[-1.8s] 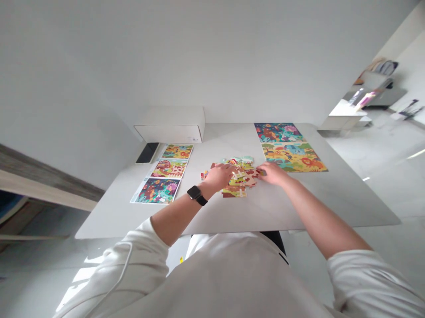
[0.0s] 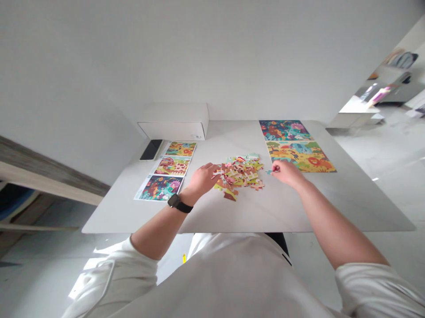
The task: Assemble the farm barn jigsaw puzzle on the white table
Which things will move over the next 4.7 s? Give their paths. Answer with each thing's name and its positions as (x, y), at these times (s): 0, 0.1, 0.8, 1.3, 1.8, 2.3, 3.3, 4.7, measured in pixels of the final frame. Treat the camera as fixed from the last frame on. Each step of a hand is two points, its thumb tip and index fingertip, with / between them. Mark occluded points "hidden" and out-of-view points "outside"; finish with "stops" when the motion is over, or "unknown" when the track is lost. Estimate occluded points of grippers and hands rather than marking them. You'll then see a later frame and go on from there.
left hand: (220, 175)/(221, 171) (220, 182)/(219, 176) (210, 171)/(209, 175) (228, 170)/(228, 172) (220, 171)/(217, 165) (217, 163)/(215, 157) (218, 182)/(221, 173) (227, 164)/(226, 154)
right hand: (271, 173)/(271, 171) (264, 165)/(263, 165) (241, 179)/(236, 180) (249, 163)/(244, 163) (236, 177)/(231, 173) (246, 181)/(244, 175) (242, 176)/(239, 173) (252, 162)/(250, 155)

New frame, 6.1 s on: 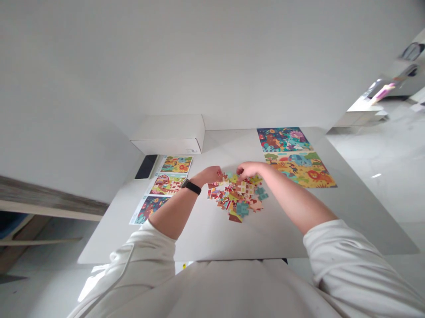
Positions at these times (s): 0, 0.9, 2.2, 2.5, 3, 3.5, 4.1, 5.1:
pile of farm barn puzzle pieces: (238, 194) (239, 191) (237, 193) (233, 193) (242, 196) (244, 198) (243, 197) (232, 160)
left hand: (221, 181)/(221, 178) (243, 215)/(245, 208) (237, 201)/(239, 196) (224, 206)/(226, 191) (228, 188)/(231, 176) (245, 189)/(247, 180) (244, 215)/(242, 188) (228, 172)/(229, 156)
right hand: (239, 183)/(237, 178) (264, 197)/(258, 188) (248, 195)/(243, 188) (240, 205)/(232, 201) (258, 202)/(254, 189) (258, 206)/(253, 190) (250, 209)/(247, 188) (237, 167)/(235, 154)

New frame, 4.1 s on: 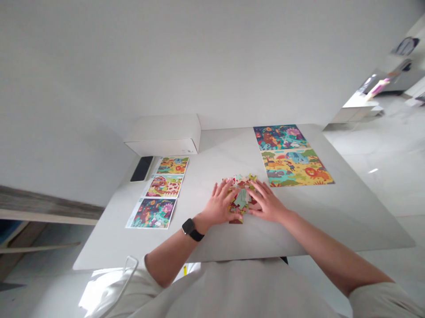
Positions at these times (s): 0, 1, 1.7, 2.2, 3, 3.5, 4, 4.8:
pile of farm barn puzzle pieces: (241, 196) (229, 158) (225, 143) (225, 141) stops
yellow safari lion jigsaw puzzle: (296, 167) (296, 167) (296, 167) (296, 167) (296, 167) (290, 173) (254, 184) (228, 200)
left hand: (243, 214)/(239, 188) (226, 172)/(226, 155) (221, 172)/(220, 152) (224, 152)/(221, 138) stops
right hand: (249, 208)/(245, 187) (234, 166)/(233, 153) (235, 157)/(232, 143) (231, 149)/(230, 140) (256, 149)/(255, 142) (283, 176)/(285, 168) (246, 189)/(251, 177) (246, 175)/(248, 169)

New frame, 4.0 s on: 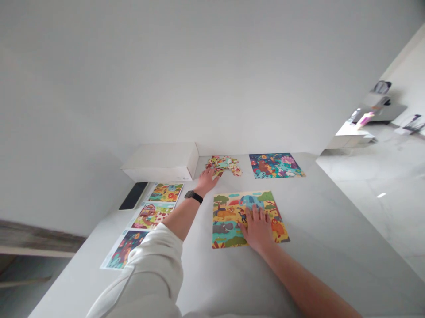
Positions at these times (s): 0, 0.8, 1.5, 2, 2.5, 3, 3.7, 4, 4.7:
yellow safari lion jigsaw puzzle: (248, 218) (220, 236) (225, 255) (222, 262) (223, 240) (223, 244) (225, 243) (225, 248) (224, 239)
right hand: (241, 222)/(246, 208) (241, 206)/(243, 199) (239, 218)/(243, 215) (241, 227)/(243, 221) (234, 207)/(238, 204) (236, 205)/(241, 203) (241, 214)/(240, 208) (255, 257)/(250, 244) (249, 241)/(245, 237)

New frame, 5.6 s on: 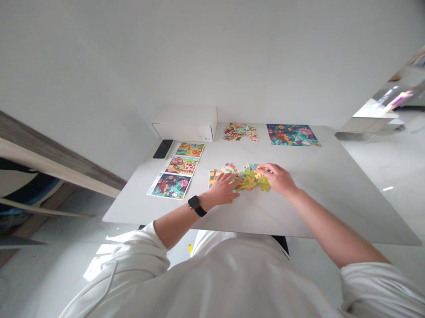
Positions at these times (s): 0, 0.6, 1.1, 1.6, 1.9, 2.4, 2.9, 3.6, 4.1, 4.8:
left hand: (236, 194)/(240, 181) (217, 178)/(215, 170) (215, 178)/(216, 173) (220, 162)/(218, 159) (214, 170)/(216, 164) (224, 181)/(224, 170) (225, 186)/(225, 170) (224, 187)/(228, 178) (227, 193)/(229, 180) (237, 198)/(237, 181)
right hand: (268, 177)/(256, 172) (221, 206)/(216, 192) (227, 193)/(217, 191) (235, 179)/(229, 174) (231, 179)/(227, 174) (232, 180)/(234, 171) (232, 182)/(229, 171) (227, 195)/(223, 194) (243, 191)/(238, 186) (246, 192)/(244, 184)

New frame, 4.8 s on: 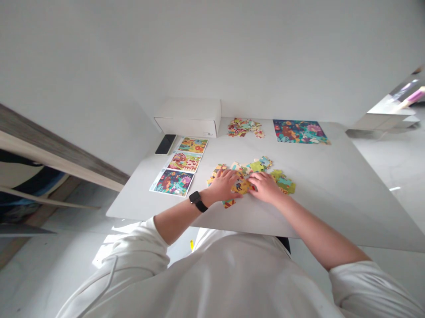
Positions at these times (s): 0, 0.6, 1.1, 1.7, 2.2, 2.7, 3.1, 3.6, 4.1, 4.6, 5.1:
yellow safari lion jigsaw puzzle: (248, 179) (247, 177) (251, 177) (258, 176) (260, 176) (260, 176) (255, 176) stops
left hand: (240, 196)/(241, 179) (231, 178)/(231, 174) (243, 191)/(243, 173) (253, 174)/(255, 168) (263, 177)/(265, 169) (267, 175)/(266, 167) (246, 173)/(245, 163) (272, 188)/(274, 182) (280, 199)/(286, 199) (247, 170)/(248, 163) (249, 175)/(251, 164)
right hand: (250, 190)/(247, 183) (252, 174)/(253, 172) (260, 166)/(260, 161) (286, 184)/(288, 176) (287, 181)/(290, 180) (283, 179)/(282, 174) (269, 169)/(266, 166) (280, 177)/(278, 171) (289, 185)/(288, 177) (277, 180)/(272, 175) (264, 177)/(264, 167)

